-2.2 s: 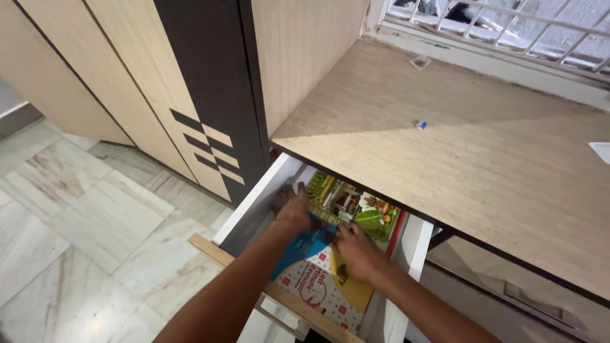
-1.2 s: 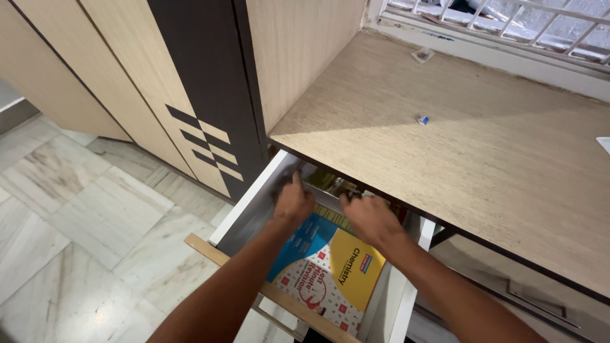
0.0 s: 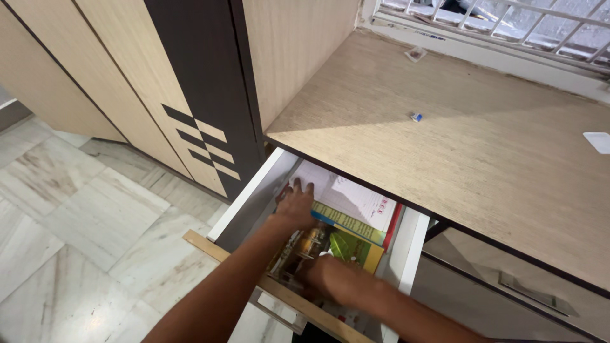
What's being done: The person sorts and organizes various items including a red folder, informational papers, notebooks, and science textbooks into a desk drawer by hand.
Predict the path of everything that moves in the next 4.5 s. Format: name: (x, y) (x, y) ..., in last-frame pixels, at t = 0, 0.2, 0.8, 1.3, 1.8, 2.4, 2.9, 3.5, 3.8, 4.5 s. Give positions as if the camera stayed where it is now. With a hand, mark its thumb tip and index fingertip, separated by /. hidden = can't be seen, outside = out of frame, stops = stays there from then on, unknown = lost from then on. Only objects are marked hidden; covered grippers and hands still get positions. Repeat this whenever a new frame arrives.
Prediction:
white index papers with handwriting: (345, 194) (345, 194) (334, 190) (335, 186) (337, 192) (332, 205) (332, 228) (324, 220) (321, 231) (333, 221)
left hand: (324, 229)/(309, 182) (318, 216)/(302, 175) (316, 204)/(300, 168) (328, 189)/(302, 162) (314, 172)/(300, 164) (304, 172)/(288, 177) (311, 217)/(295, 168) (307, 192)/(291, 174) (298, 204)/(303, 191) (304, 191)/(297, 189)
right hand: (306, 284)/(303, 290) (336, 248)/(329, 249) (364, 218)/(358, 191) (365, 208)/(345, 188) (356, 215)/(348, 183) (361, 223)/(349, 211) (335, 271)/(325, 255) (334, 284)/(344, 246) (358, 227)/(370, 204) (369, 220)/(367, 209)

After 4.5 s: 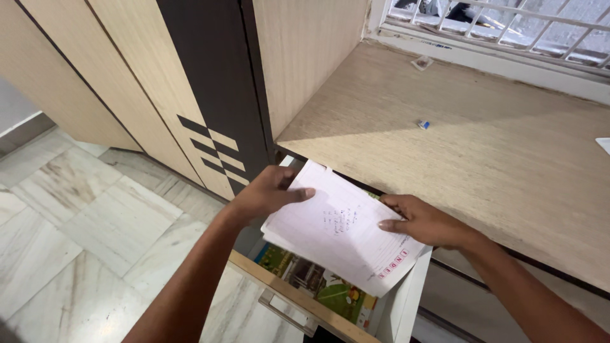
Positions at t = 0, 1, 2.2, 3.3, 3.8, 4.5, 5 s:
white index papers with handwriting: (341, 225) (324, 266) (329, 266) (329, 266) (329, 266) hidden hidden
yellow-green printed information sheet: (353, 198) (353, 198) (357, 201) (367, 205) (341, 188) (334, 259) (333, 265)
red folder: (402, 232) (402, 232) (398, 252) (404, 234) (408, 231) (382, 306) (331, 274)
left hand: (312, 196)/(305, 195) (309, 238)/(296, 202) (326, 201)/(310, 166) (330, 182)/(319, 173) (308, 174)/(295, 164) (315, 255)/(326, 193) (318, 250)/(325, 199)
right hand: (376, 226)/(375, 214) (374, 265)/(355, 231) (365, 225)/(383, 201) (345, 218)/(344, 210) (352, 213)/(344, 196) (338, 272)/(345, 241) (359, 261)/(364, 226)

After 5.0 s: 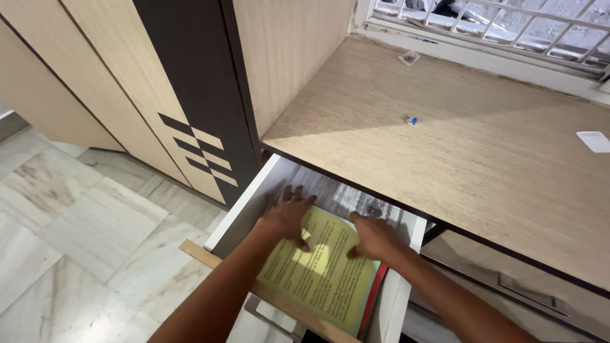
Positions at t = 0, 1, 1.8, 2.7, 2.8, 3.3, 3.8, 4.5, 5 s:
yellow-green printed information sheet: (319, 267) (342, 213) (351, 202) (354, 205) (354, 205) (366, 211) (373, 217) stops
red folder: (375, 293) (375, 293) (375, 293) (375, 293) (375, 293) (375, 293) (323, 269) stops
left hand: (306, 250)/(312, 198) (323, 233)/(324, 183) (337, 232)/(335, 208) (315, 215)/(292, 190) (314, 214)/(291, 185) (317, 225)/(300, 175) (316, 208)/(308, 191) (317, 202)/(308, 207) (316, 201)/(315, 184)
right hand: (347, 259)/(351, 224) (340, 230)/(344, 197) (342, 222)/(349, 198) (339, 238)/(342, 205) (339, 239)/(343, 205) (339, 241)/(343, 206) (352, 225)/(338, 216) (345, 214)/(351, 219) (343, 220)/(352, 221)

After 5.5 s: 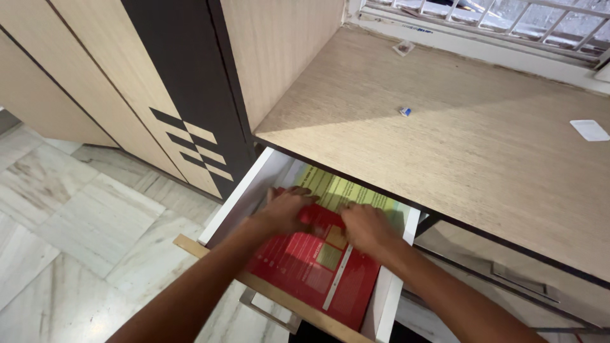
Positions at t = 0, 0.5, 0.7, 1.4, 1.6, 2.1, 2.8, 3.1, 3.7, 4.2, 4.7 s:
red folder: (315, 257) (313, 250) (314, 249) (321, 238) (322, 230) (328, 221) (328, 216) (328, 216) (331, 210) (337, 204) (337, 204)
white desk drawer with wooden front: (295, 253) (295, 253) (296, 252) (303, 249) (306, 241) (311, 230) (311, 230) (311, 230) (311, 230) (314, 222) (316, 223)
left hand: (314, 234)/(322, 206) (255, 331)/(306, 286) (262, 315)/(297, 284) (289, 308)/(313, 272) (291, 299)/(312, 275) (305, 230)/(296, 205) (297, 208)/(284, 184) (306, 219)/(292, 177) (307, 241)/(303, 177) (321, 220)/(326, 204) (318, 254)/(327, 245)
right hand: (352, 227)/(343, 217) (335, 278)/(341, 280) (332, 287)/(343, 291) (369, 283)/(365, 280) (356, 270)/(358, 267) (368, 261)/(348, 235) (363, 247)/(342, 212) (350, 259)/(342, 209) (343, 264)/(344, 207) (323, 264)/(340, 258) (343, 272)/(350, 259)

